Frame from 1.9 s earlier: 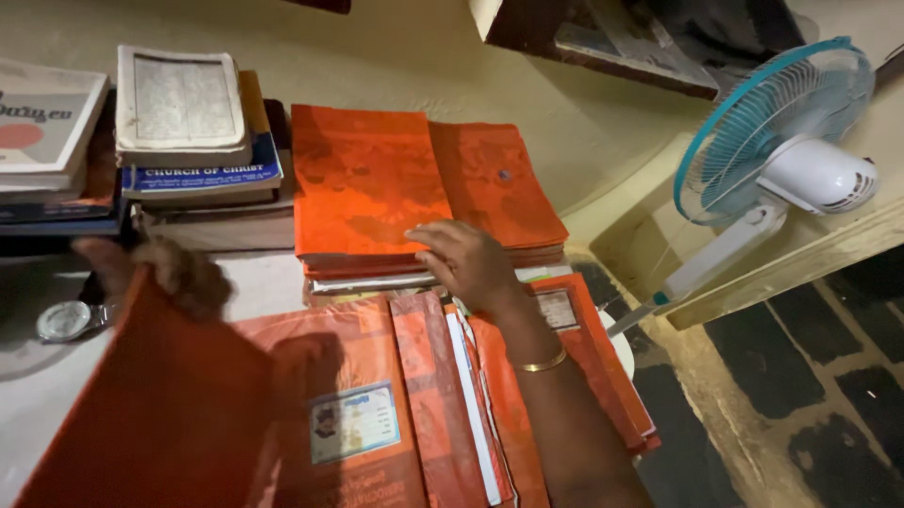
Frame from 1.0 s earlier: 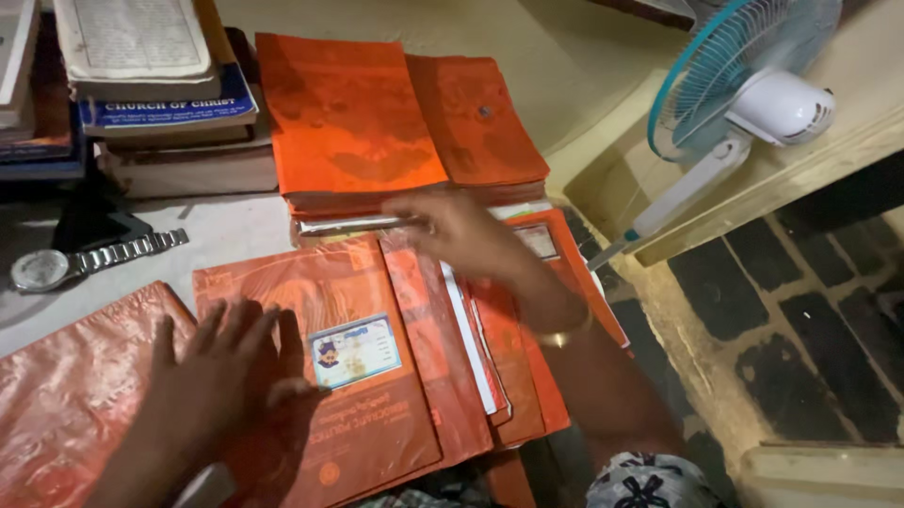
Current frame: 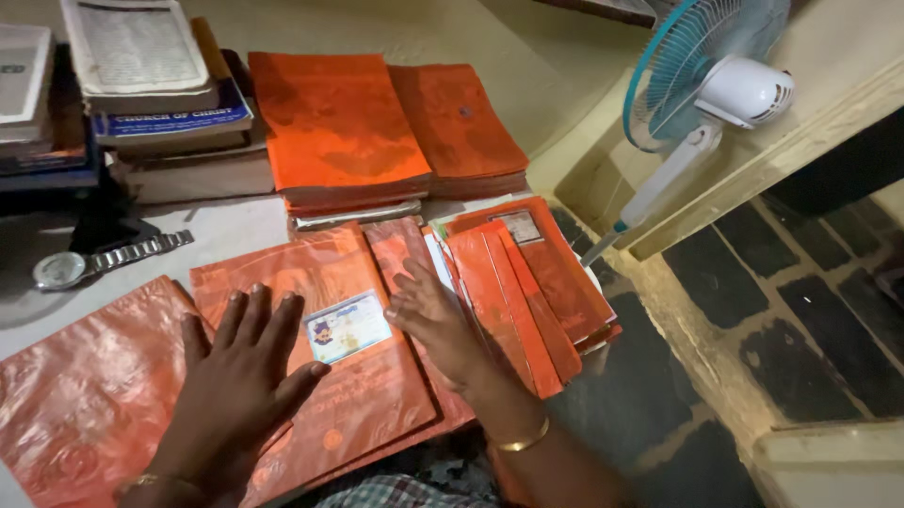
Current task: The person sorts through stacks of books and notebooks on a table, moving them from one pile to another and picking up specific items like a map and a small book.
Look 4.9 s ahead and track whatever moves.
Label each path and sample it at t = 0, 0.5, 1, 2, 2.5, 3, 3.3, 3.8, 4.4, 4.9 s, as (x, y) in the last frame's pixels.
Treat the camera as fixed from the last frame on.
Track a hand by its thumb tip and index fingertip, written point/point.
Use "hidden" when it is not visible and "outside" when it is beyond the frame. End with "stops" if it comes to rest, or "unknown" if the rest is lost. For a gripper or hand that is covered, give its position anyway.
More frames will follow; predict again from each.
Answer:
orange notebook with photo label and picture on back: (318, 360) (328, 362) (375, 321) (446, 117) (438, 135) (507, 46) outside (465, 132) (466, 140) (462, 138)
left hand: (319, 365)/(287, 294) (340, 402)/(311, 313) (307, 405)/(315, 356) (463, 298)/(378, 169) (402, 148)/(407, 70) (380, 99)/(387, 60) (404, 36)/(405, 18) (437, 158)/(419, 131) (445, 197)/(421, 135) (442, 198)/(420, 136)
right hand: (390, 308)/(404, 259) (401, 380)/(381, 330) (491, 334)/(479, 279) (543, 243)/(545, 234) (588, 112)/(560, 87) (526, 68)/(693, 49) (520, 68)/(511, 48) (540, 146)/(531, 138) (532, 138)/(525, 142) (522, 145)/(521, 141)

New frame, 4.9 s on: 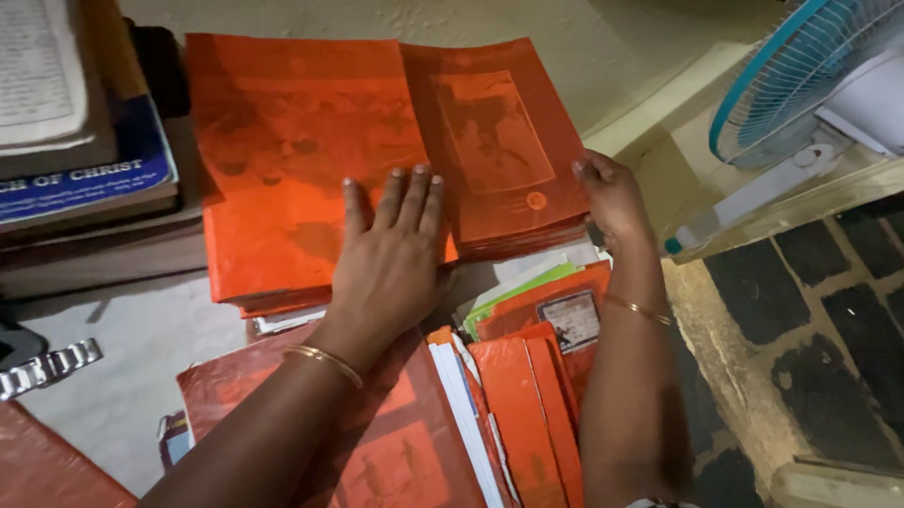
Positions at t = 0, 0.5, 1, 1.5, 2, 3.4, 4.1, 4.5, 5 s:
left hand: (458, 272)/(432, 176) (458, 270)/(431, 177) (470, 259)/(425, 180) (467, 257)/(421, 183) (458, 275)/(415, 178) (473, 280)/(432, 198) (339, 468)/(287, 334) (317, 459)/(258, 354) (283, 415)/(200, 347)
right hand: (578, 166)/(575, 155) (568, 169)/(575, 150) (569, 177)/(581, 160) (545, 172)/(560, 143) (454, 200)/(467, 145) outside/(429, 453) outside/(428, 443) outside/(420, 425) outside/(417, 428)

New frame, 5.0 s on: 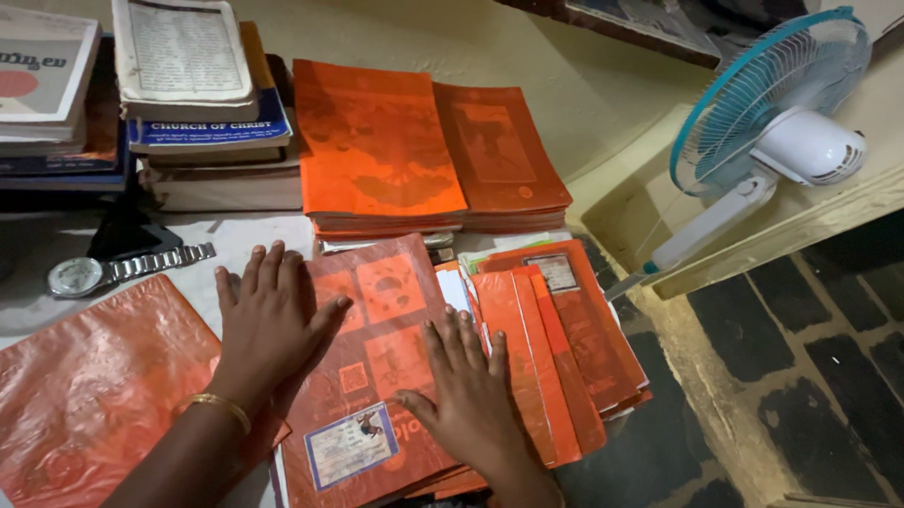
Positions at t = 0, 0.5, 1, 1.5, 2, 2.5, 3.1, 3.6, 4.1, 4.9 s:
dark orange biology book: (367, 370) (367, 370) (367, 370) (367, 370) (367, 370) (371, 372) (374, 367) (508, 274) (253, 275) (267, 311)
left hand: (342, 301)/(290, 254) (337, 295)/(295, 262) (338, 295)/(295, 261) (329, 288)/(291, 267) (322, 283)/(287, 265) (302, 268)/(285, 272) (285, 257)/(276, 268) (270, 264)/(263, 247) (247, 267)/(315, 251) (239, 275)/(303, 259)
right hand: (400, 393)/(434, 324) (399, 396)/(434, 324) (400, 397)/(433, 326) (401, 401)/(433, 329) (402, 400)/(431, 329) (416, 385)/(454, 314) (432, 418)/(439, 353) (580, 385)/(599, 317) (286, 406)/(254, 342) (385, 312)/(377, 283)

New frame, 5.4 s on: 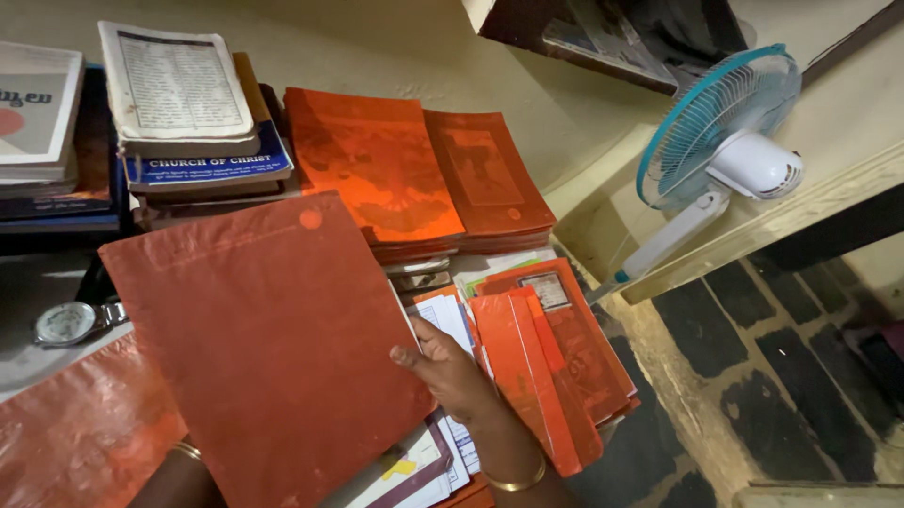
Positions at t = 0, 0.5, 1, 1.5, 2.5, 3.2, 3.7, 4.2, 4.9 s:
dark orange biology book: (268, 353) (328, 337) (370, 285) (371, 278) (496, 178) (491, 176) stops
left hand: (244, 314)/(310, 289) (215, 300)/(281, 277) (314, 311)/(310, 282) (322, 316)/(319, 281) (386, 391)/(371, 313) (385, 392)/(376, 313) (386, 390)/(375, 315) (386, 392)/(374, 311) (386, 387)/(374, 306)
right hand: (392, 349)/(378, 315) (429, 330)/(414, 305) (530, 311)/(461, 287) (450, 321)/(441, 310) (530, 220)/(524, 219) (521, 220)/(517, 219) (519, 222)/(538, 219) (523, 225)/(565, 221) (508, 227)/(515, 213)

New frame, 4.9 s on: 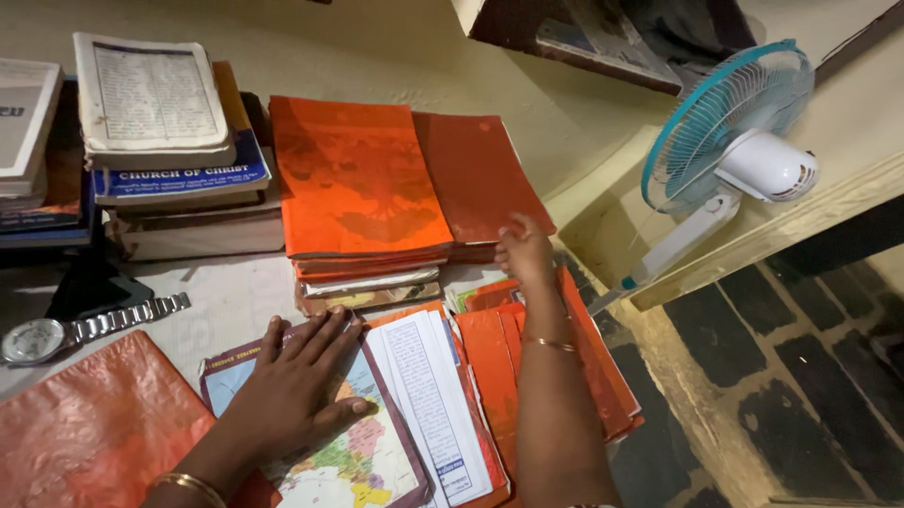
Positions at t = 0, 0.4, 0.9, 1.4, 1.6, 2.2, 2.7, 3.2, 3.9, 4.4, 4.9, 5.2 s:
glossy orange notebook with name label: (99, 435) (99, 435) (99, 435) (99, 435) (99, 435) (99, 435) (99, 435) (99, 435) (99, 435) (99, 435) (165, 471) (218, 455)
India map book: (328, 430) (328, 430) (328, 430) (328, 430) (328, 430) (328, 430) (328, 430) (328, 430) (328, 430) (328, 430) (328, 430) (313, 445)
white printed sheets: (431, 409) (431, 409) (431, 409) (431, 409) (431, 409) (431, 409) (431, 409) (431, 409) (431, 409) (431, 409) (420, 443) (367, 441)
orange book with torn cover: (480, 416) (480, 416) (480, 416) (480, 416) (480, 416) (480, 416) (480, 416) (480, 416) (480, 416) (480, 416) (454, 412) (394, 415)
light orange covered notebook: (490, 381) (490, 381) (490, 381) (490, 381) (490, 381) (490, 381) (490, 381) (490, 381) (490, 381) (490, 381) (484, 397) (449, 404)
left hand: (370, 402)/(357, 317) (360, 385)/(347, 310) (347, 375)/(334, 315) (335, 359)/(312, 317) (337, 356)/(312, 323) (355, 378)/(331, 322) (359, 375)/(333, 312) (363, 369)/(332, 310) (362, 356)/(334, 306) (250, 418)/(154, 355) outside outside/(154, 496)
right hand: (502, 228)/(510, 214) (536, 222)/(546, 206) (498, 273)/(559, 223) (489, 272)/(544, 214) (505, 234)/(525, 219) (384, 317)/(383, 310) (380, 312)/(382, 310) (376, 308)/(394, 309) (402, 329)/(388, 296) (451, 501)/(489, 406) outside/(463, 411) outside/(410, 407)

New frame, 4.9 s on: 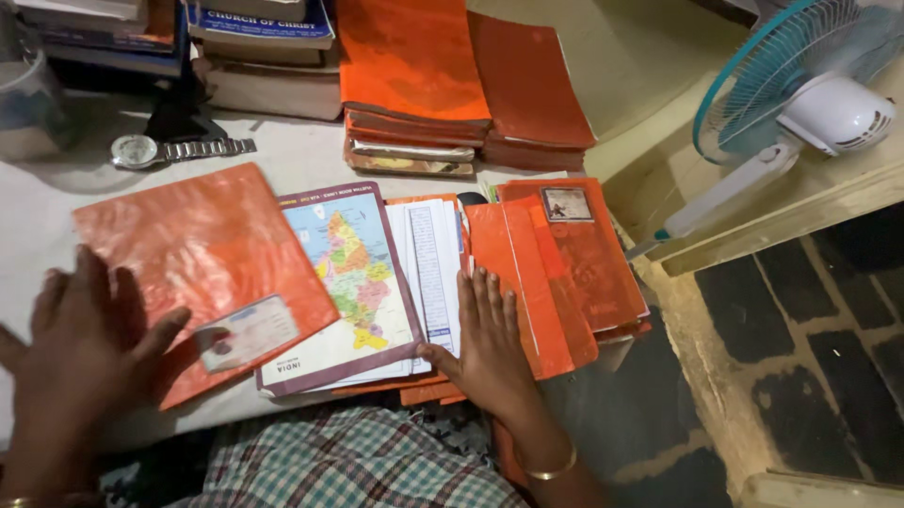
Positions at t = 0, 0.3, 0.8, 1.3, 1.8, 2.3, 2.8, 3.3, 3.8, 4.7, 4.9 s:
glossy orange notebook with name label: (209, 279) (254, 274) (142, 271) (140, 269) (137, 270) (141, 267) (136, 277) (171, 285) (193, 277) stops
India map book: (343, 286) (336, 270) (198, 376) (188, 380) (190, 378) (187, 384) (184, 386) (208, 407) (236, 398) stops
white printed sheets: (428, 282) (383, 270) (267, 270) (255, 284) (246, 288) (244, 282) (256, 285) (285, 282) (67, 237) hidden hidden
orange book with torn cover: (463, 247) (410, 235) (303, 229) (309, 287) (301, 292) (294, 281) (303, 286) (305, 280) (318, 295) hidden hidden
light orange covered notebook: (492, 268) (459, 269) (389, 271) (380, 285) (376, 292) (342, 266) (342, 274) stops
orange covered notebook: (534, 286) (527, 278) (490, 286) (492, 284) (440, 264) (377, 232) (371, 260) stops
orange notebook with bright patch: (565, 282) (565, 282) (551, 265) (547, 248) (468, 250) (393, 221) (407, 250) stops
black glasses case: (472, 199) (472, 199) (472, 199) (472, 199) (472, 199) (472, 199) (472, 199) (445, 216) (229, 115) (56, 229) (31, 209)
left hand: (185, 322)/(81, 256) (227, 338)/(202, 275) (172, 313)/(128, 270) (157, 321)/(117, 279) (156, 313)/(117, 271) (157, 314)/(119, 271) (136, 310)/(88, 261) (185, 330)/(125, 242) (189, 315)/(162, 248) (201, 297)/(181, 249) (197, 301)/(176, 247)
right hand: (421, 350)/(470, 275) (377, 346)/(423, 260) (294, 356)/(309, 259) (551, 298)/(587, 248) (454, 321)/(484, 267) (390, 296)/(416, 239) (450, 279)/(480, 236) (437, 247)/(459, 198) (273, 149)/(244, 83) (39, 221)/outside (109, 312)/(4, 298)

